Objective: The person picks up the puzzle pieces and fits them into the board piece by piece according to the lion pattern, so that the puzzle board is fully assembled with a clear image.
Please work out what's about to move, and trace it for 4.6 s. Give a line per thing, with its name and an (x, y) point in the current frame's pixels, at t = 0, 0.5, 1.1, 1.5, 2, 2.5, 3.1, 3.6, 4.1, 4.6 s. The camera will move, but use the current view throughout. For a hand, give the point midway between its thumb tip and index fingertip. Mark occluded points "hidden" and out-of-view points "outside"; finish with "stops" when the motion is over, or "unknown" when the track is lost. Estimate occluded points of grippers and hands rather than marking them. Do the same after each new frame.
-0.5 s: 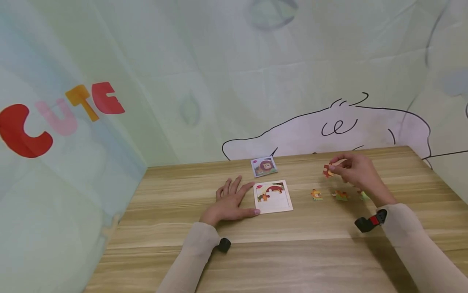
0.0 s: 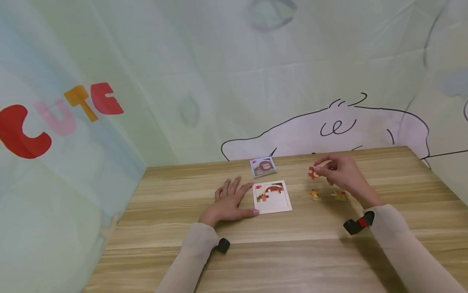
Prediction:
red and orange lion mane puzzle piece: (313, 173) (302, 177) (292, 179) (287, 182) (278, 190) (271, 196) stops
right hand: (305, 167) (292, 172) (283, 173) (277, 175) (268, 184) (261, 190) (260, 190) (262, 187) (278, 178) (301, 175)

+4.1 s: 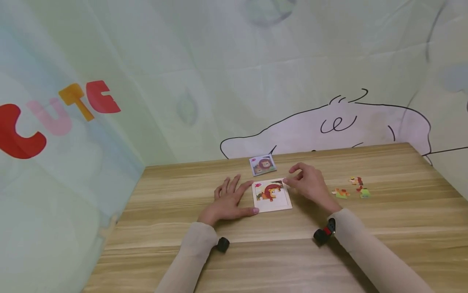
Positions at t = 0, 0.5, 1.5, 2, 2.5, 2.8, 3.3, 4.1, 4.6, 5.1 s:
lion face puzzle piece: (356, 181) (356, 181) (356, 181) (356, 181) (355, 180) (353, 178) (343, 174) (319, 176) (303, 180) (294, 182)
right hand: (278, 176) (301, 173) (337, 174) (347, 177) (348, 177) (346, 176) (336, 172) (312, 174) (296, 177) (288, 179)

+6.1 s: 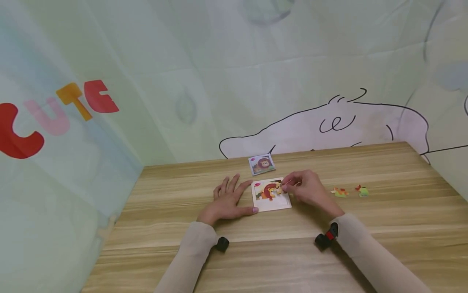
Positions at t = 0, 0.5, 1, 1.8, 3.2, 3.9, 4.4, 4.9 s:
orange and green lion body puzzle piece: hidden hidden hidden hidden (314, 191) (315, 180) (310, 170) (295, 167)
right hand: (273, 186) (271, 188) (269, 189) (271, 185) (302, 190) (306, 177) (301, 165) (288, 162)

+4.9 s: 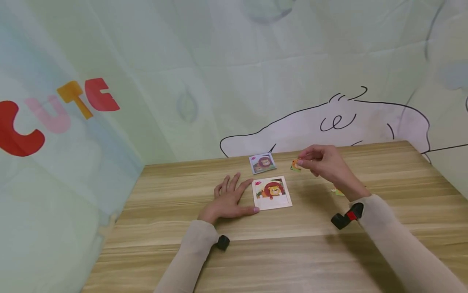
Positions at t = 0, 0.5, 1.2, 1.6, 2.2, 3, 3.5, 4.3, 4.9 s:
orange and green lion body puzzle piece: (296, 165) (278, 170) (264, 185) (261, 193) (262, 199) stops
right hand: (288, 160) (270, 165) (255, 180) (252, 188) (253, 196) (254, 194) (271, 185) (298, 179) (315, 181)

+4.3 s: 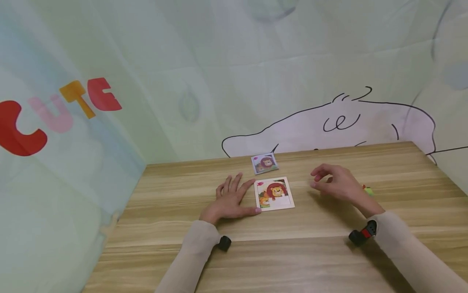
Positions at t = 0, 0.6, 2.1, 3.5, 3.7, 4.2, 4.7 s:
green and orange lion paws puzzle piece: hidden hidden (344, 192) (318, 180) (311, 180) (294, 185) (283, 191)
right hand: (301, 180) (318, 182) (336, 192) (312, 179) (305, 178) (288, 183) (280, 187)

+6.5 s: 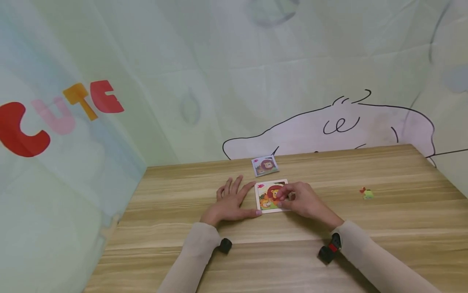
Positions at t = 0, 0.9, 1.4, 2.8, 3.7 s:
right hand: (269, 201) (268, 202) (268, 201) (269, 196) (277, 186)

